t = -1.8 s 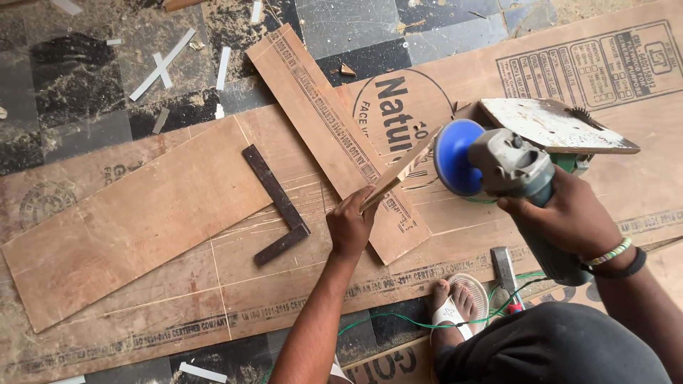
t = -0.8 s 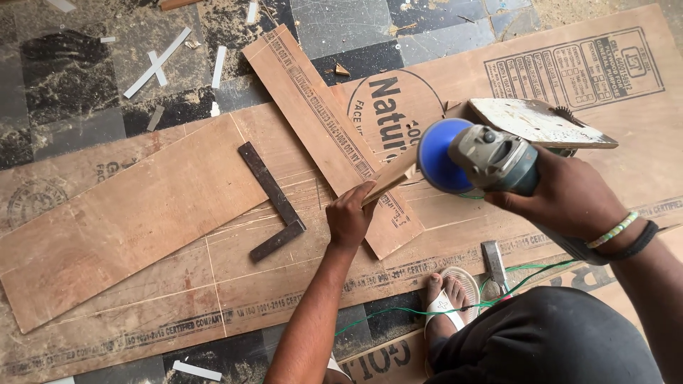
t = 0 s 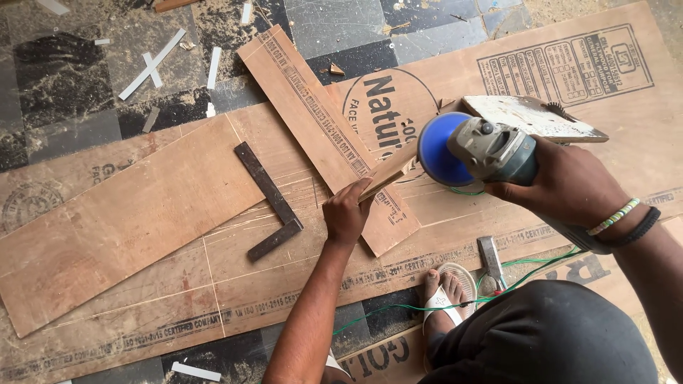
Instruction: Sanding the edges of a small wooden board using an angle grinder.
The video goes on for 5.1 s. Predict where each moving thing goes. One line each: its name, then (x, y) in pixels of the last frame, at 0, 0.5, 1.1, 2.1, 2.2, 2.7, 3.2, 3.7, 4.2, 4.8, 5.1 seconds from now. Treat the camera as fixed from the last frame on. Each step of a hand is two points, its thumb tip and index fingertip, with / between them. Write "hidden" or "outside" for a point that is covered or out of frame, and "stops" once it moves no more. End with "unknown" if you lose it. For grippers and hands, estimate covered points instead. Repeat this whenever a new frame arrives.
small plywood board with scalloped edge: (388, 172) (386, 172) (391, 165) (341, 166) (341, 167) (342, 162) (311, 181) (332, 186) (340, 195) (343, 189) (345, 191)
angle grinder with blue sanding disc: (506, 164) (499, 168) (539, 160) (516, 184) (515, 184) (509, 185) (517, 196) (504, 200) (486, 197) (483, 197) (475, 184)
left hand: (373, 188)/(368, 178) (373, 187)/(367, 177) (369, 184)/(362, 178) (297, 160)/(309, 135) (301, 160)/(311, 137) (325, 153)/(326, 134) (260, 170)/(264, 154) (278, 158)/(286, 148) (296, 195)/(292, 212) (323, 198)/(299, 192) (371, 194)/(333, 191)
right hand: (489, 193)/(522, 158) (480, 198)/(515, 157) (517, 178)/(528, 157) (508, 189)/(505, 183) (507, 190)/(505, 184) (500, 191)/(498, 185) (512, 200)/(505, 196) (503, 205)/(495, 201) (484, 198)/(477, 198) (479, 199)/(474, 198) (476, 186)/(469, 187)

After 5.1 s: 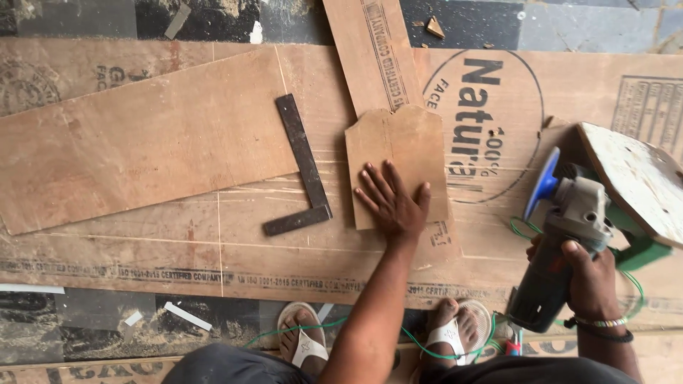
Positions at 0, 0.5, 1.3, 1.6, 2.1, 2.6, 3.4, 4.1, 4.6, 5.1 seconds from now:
small plywood board with scalloped edge: (397, 166) (404, 156) (406, 155) (403, 152) (401, 157) (342, 160) (324, 205) (319, 202) (324, 203) (318, 201)
angle grinder with blue sanding disc: (563, 235) (545, 205) (547, 196) (548, 199) (567, 224) (562, 242) (472, 252) (471, 252) (467, 253) (472, 249)
left hand: (427, 182)/(383, 160) (433, 176)/(391, 155) (434, 175)/(392, 154) (432, 172)/(390, 150) (381, 140)/(340, 138) (350, 105)/(342, 105) (383, 152)/(360, 157) (385, 151)/(345, 162) (391, 151)/(353, 165) (389, 149)/(349, 166)
right hand: (567, 242)/(550, 229) (551, 210)/(533, 205) (549, 202)/(536, 200) (555, 204)/(535, 202) (578, 230)/(551, 216) (578, 256)/(539, 232) (488, 263)/(450, 241) (484, 260)/(452, 241) (479, 261)/(449, 240) (484, 256)/(453, 240)

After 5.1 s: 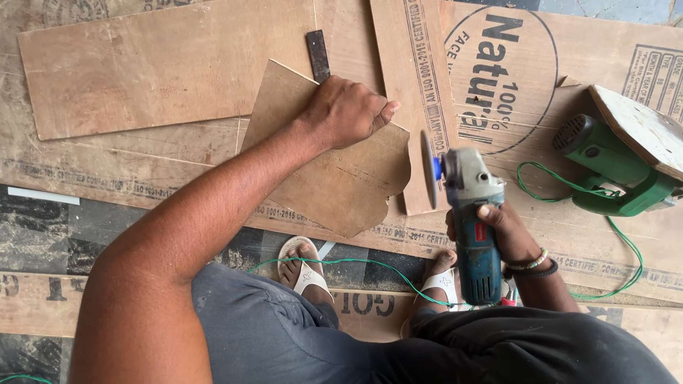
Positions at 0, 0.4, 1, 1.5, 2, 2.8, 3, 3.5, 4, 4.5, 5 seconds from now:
small plywood board with scalloped edge: (326, 153) (333, 148) (338, 149) (338, 149) (334, 146) (328, 137) (326, 132) (332, 129) stops
left hand: (397, 104)/(358, 121) (400, 97)/(364, 113) (389, 77)/(357, 101) (384, 70)/(352, 97) (378, 60)/(354, 89) (373, 54)/(348, 83) (378, 56)/(349, 83) (391, 59)/(357, 81) (392, 61)/(359, 82) (391, 61)/(361, 80) (388, 54)/(359, 73)
right hand: (482, 212)/(455, 204) (479, 208)/(452, 204) (480, 207)/(453, 203) (479, 207)/(453, 201) (478, 208)/(451, 203) (476, 214)/(450, 209) (478, 217)/(453, 214) (473, 220)/(451, 219) stops

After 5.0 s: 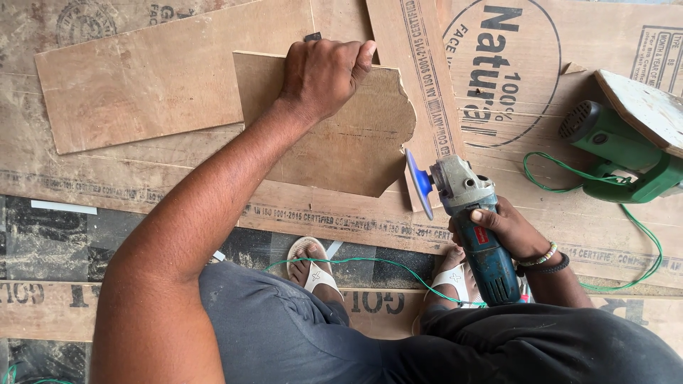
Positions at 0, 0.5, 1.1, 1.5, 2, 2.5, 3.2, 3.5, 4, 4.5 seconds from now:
small plywood board with scalloped edge: (326, 125) (325, 123) (324, 119) (327, 116) (331, 106) (331, 100) (325, 100) (300, 113) (335, 146) (288, 126)
angle grinder with blue sanding disc: (473, 214) (473, 209) (474, 205) (473, 203) (472, 196) (472, 198) (470, 209) (473, 221) (506, 227) (467, 227)
left hand: (375, 50)/(350, 72) (359, 34)/(336, 67) (344, 24)/(327, 61) (331, 14)/(321, 54) (315, 3)/(312, 48) outside/(305, 39) outside/(298, 40) (291, 37)/(292, 30) (341, 115)/(312, 119) (311, 67)/(260, 84)
right hand: (476, 215)/(457, 214) (479, 209)/(456, 208) (480, 203)/(456, 200) (481, 200)/(454, 197) (483, 196)/(454, 195) (482, 199)/(453, 197) (477, 210)/(452, 203) (474, 219)/(461, 210) (520, 223)/(486, 209) (474, 225)/(448, 217)

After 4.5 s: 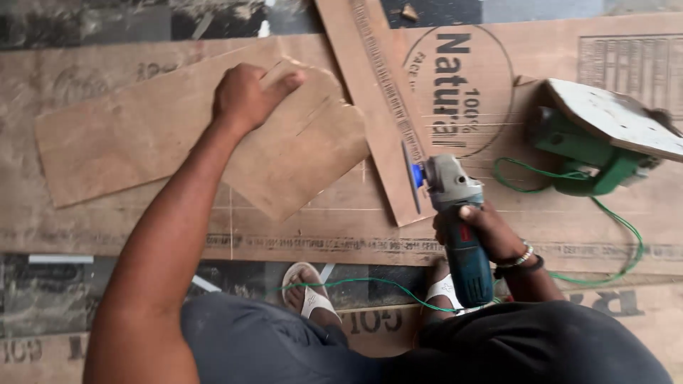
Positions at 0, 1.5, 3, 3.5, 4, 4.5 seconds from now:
small plywood board with scalloped edge: (286, 139) (314, 145) (332, 164) stops
angle grinder with blue sanding disc: (459, 215) (477, 211) (447, 207) (450, 206) (455, 197) (453, 194)
left hand: (304, 84)/(260, 103) (325, 108)/(292, 127) (345, 164)/(338, 160) (354, 171)/(342, 163) stops
right hand: (464, 211)/(441, 210) (488, 207)/(459, 207) (452, 198)/(432, 205) (446, 201)/(440, 204) (443, 200)/(452, 201) (442, 200)/(455, 196)

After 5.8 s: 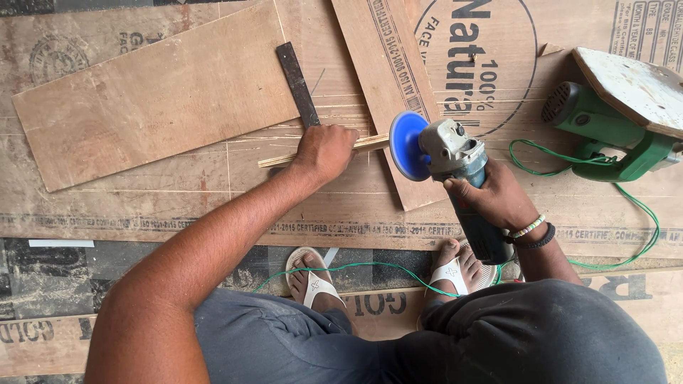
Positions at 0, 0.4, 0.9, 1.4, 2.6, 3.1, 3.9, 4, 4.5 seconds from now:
small plywood board with scalloped edge: (331, 151) (332, 152) (332, 150) (354, 149) (378, 131) (406, 144) (376, 132) stops
angle grinder with blue sanding disc: (462, 175) (467, 175) (465, 173) (494, 185) (525, 192) (531, 194) (509, 182) (502, 179) (488, 158)
left hand: (350, 148)/(341, 146) (353, 156)/(339, 148) (352, 155)/(339, 146) (359, 146)/(344, 133) (375, 152)/(322, 137) (382, 150)/(343, 126) (405, 165)/(371, 97) stops
right hand: (448, 184)/(459, 178) (454, 179)/(465, 175) (454, 172)/(460, 174) (491, 181)/(484, 179) (540, 190)/(507, 194) (549, 188)/(510, 190) (522, 172)/(493, 181) (514, 168)/(486, 177) (496, 145)/(472, 158)

